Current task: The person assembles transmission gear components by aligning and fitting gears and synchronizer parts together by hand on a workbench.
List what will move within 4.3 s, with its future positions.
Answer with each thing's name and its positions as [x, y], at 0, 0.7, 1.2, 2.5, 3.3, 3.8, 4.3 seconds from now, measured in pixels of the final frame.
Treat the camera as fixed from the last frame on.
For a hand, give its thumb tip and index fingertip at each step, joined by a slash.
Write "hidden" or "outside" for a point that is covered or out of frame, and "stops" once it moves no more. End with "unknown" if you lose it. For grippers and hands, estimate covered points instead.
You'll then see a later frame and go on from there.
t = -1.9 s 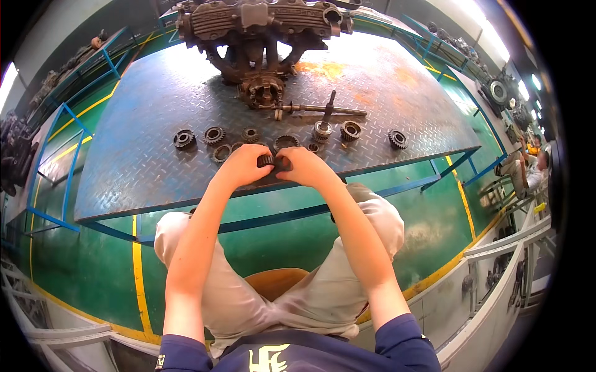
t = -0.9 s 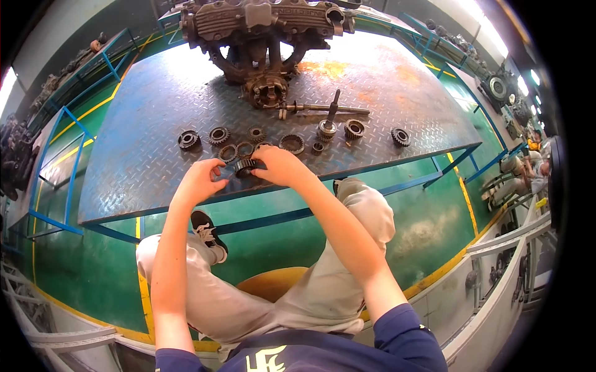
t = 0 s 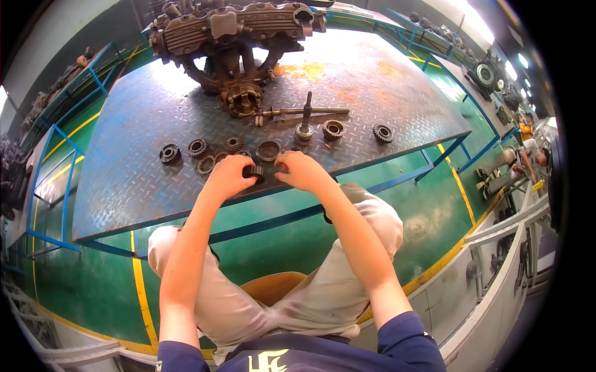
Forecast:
dark toothed transmission gear: [252, 173] [249, 170] [235, 172] [245, 168] [264, 164] [240, 172] [220, 177]
left hand: [254, 180]/[251, 168] [250, 177]/[245, 168] [228, 184]/[222, 173] [250, 174]/[250, 162] [262, 170]/[263, 159] [233, 182]/[234, 166] [215, 189]/[214, 173]
right hand: [277, 177]/[279, 167] [266, 177]/[266, 167] [245, 179]/[244, 165] [274, 172]/[274, 161] [276, 172]/[277, 164] [249, 183]/[250, 168] [230, 188]/[230, 174]

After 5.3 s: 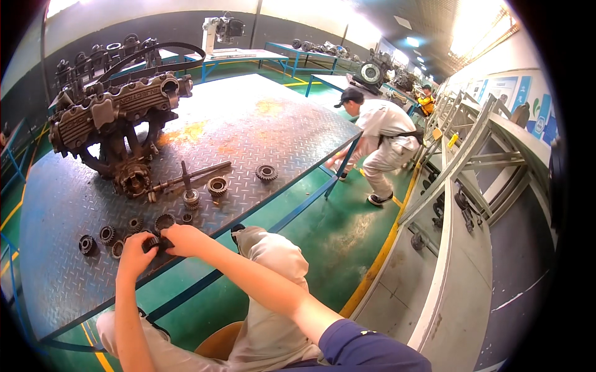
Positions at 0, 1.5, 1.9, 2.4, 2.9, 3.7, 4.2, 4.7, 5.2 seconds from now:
dark toothed transmission gear: [156, 244] [140, 254] [153, 244] [166, 238] [156, 241] [153, 246] [171, 237] [139, 253] [140, 249]
left hand: [156, 250]/[151, 238] [140, 267]/[133, 258] [155, 252]/[151, 242] [165, 246]/[161, 237] [150, 249]/[145, 242] [148, 255]/[142, 246] [171, 245]/[166, 234] [137, 265]/[132, 257] [138, 260]/[131, 248]
right hand: [170, 253]/[167, 238] [150, 260]/[146, 251] [159, 253]/[152, 241] [174, 250]/[166, 236] [165, 254]/[160, 240] [162, 256]/[157, 242] [176, 247]/[171, 233] [150, 256]/[146, 246] [154, 258]/[149, 244]

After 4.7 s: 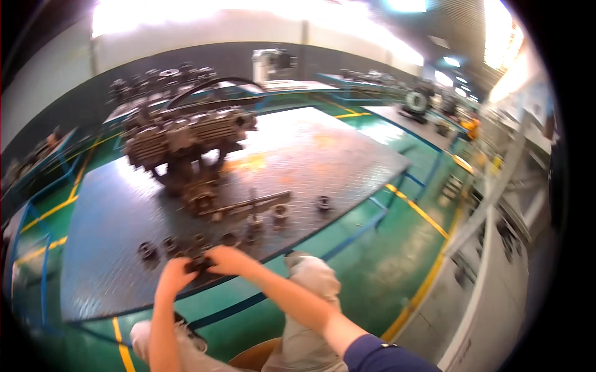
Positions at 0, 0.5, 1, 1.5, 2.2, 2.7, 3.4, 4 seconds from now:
dark toothed transmission gear: [199, 265] [200, 262] [226, 253] [217, 255] [200, 264] [215, 256] [216, 257] [198, 266]
left hand: [196, 275]/[191, 268] [197, 271]/[191, 259] [227, 260]/[225, 250] [218, 264]/[215, 255] [197, 275]/[193, 266] [211, 263]/[207, 255] [211, 263]/[208, 255] [193, 274]/[188, 265]
right hand: [210, 269]/[207, 260] [213, 271]/[210, 259] [232, 261]/[231, 250] [224, 262]/[222, 251] [209, 270]/[207, 260] [224, 264]/[221, 254] [228, 262]/[225, 251] [206, 268]/[202, 257]

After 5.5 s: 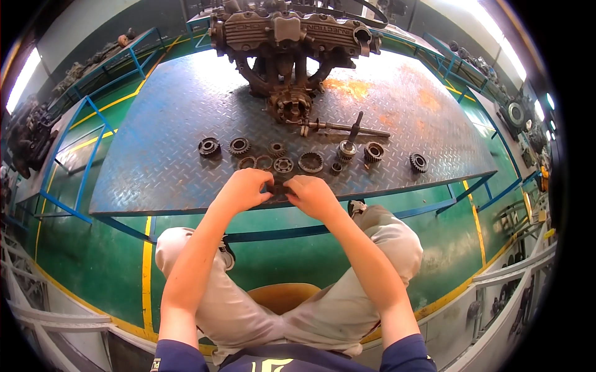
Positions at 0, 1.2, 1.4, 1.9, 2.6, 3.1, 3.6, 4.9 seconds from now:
dark toothed transmission gear: [278, 190] [288, 192] [285, 188] [273, 177] [283, 184] [284, 176] [280, 173] [295, 181]
left hand: [268, 195]/[270, 184] [270, 207]/[273, 205] [269, 203]/[271, 202] [264, 195]/[265, 192] [274, 200]/[273, 192] [277, 184]/[277, 168] [276, 180]/[274, 169] [286, 185]/[282, 176]
right hand: [289, 197]/[287, 187] [307, 209]/[302, 199] [305, 205]/[300, 194] [297, 187]/[289, 178] [302, 194]/[296, 183] [295, 184]/[295, 175] [292, 178]/[290, 169] [304, 189]/[308, 179]

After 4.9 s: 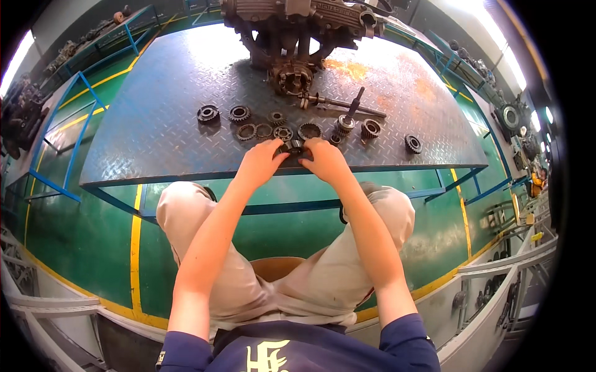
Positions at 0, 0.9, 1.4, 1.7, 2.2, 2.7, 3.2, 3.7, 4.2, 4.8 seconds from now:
right hand: [303, 160]/[307, 150] [299, 157]/[302, 151] [297, 157]/[301, 145] [297, 156]/[300, 146] [300, 156]/[304, 146] [292, 157]/[293, 144] [297, 163]/[300, 152] [303, 155]/[304, 146] stops

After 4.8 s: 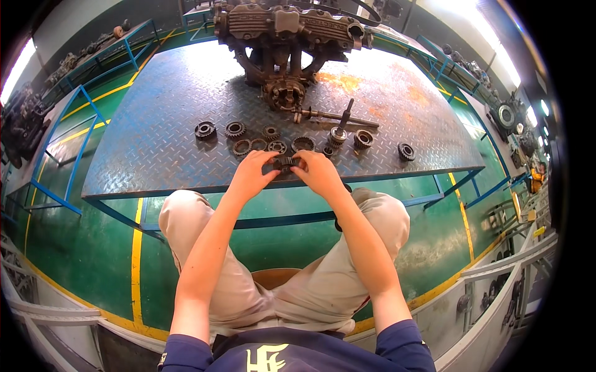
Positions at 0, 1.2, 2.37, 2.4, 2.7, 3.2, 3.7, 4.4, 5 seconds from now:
thin brass synchronizer ring: [242, 147] [242, 147] [242, 147] [242, 147] [244, 146] [268, 157] [272, 157] [278, 155] [279, 154]
left hand: [276, 172]/[278, 153] [283, 173]/[281, 154] [256, 158]/[253, 146] [251, 155]/[247, 145] [248, 153]/[245, 149] [269, 157]/[268, 153] [273, 155]/[276, 152] [278, 166]/[278, 152] [278, 165]/[281, 148]
right hand: [295, 170]/[296, 159] [316, 155]/[312, 138] [293, 164]/[291, 154] [292, 164]/[290, 154] [294, 165]/[290, 155] [295, 165]/[291, 153] [293, 163]/[290, 151] stops

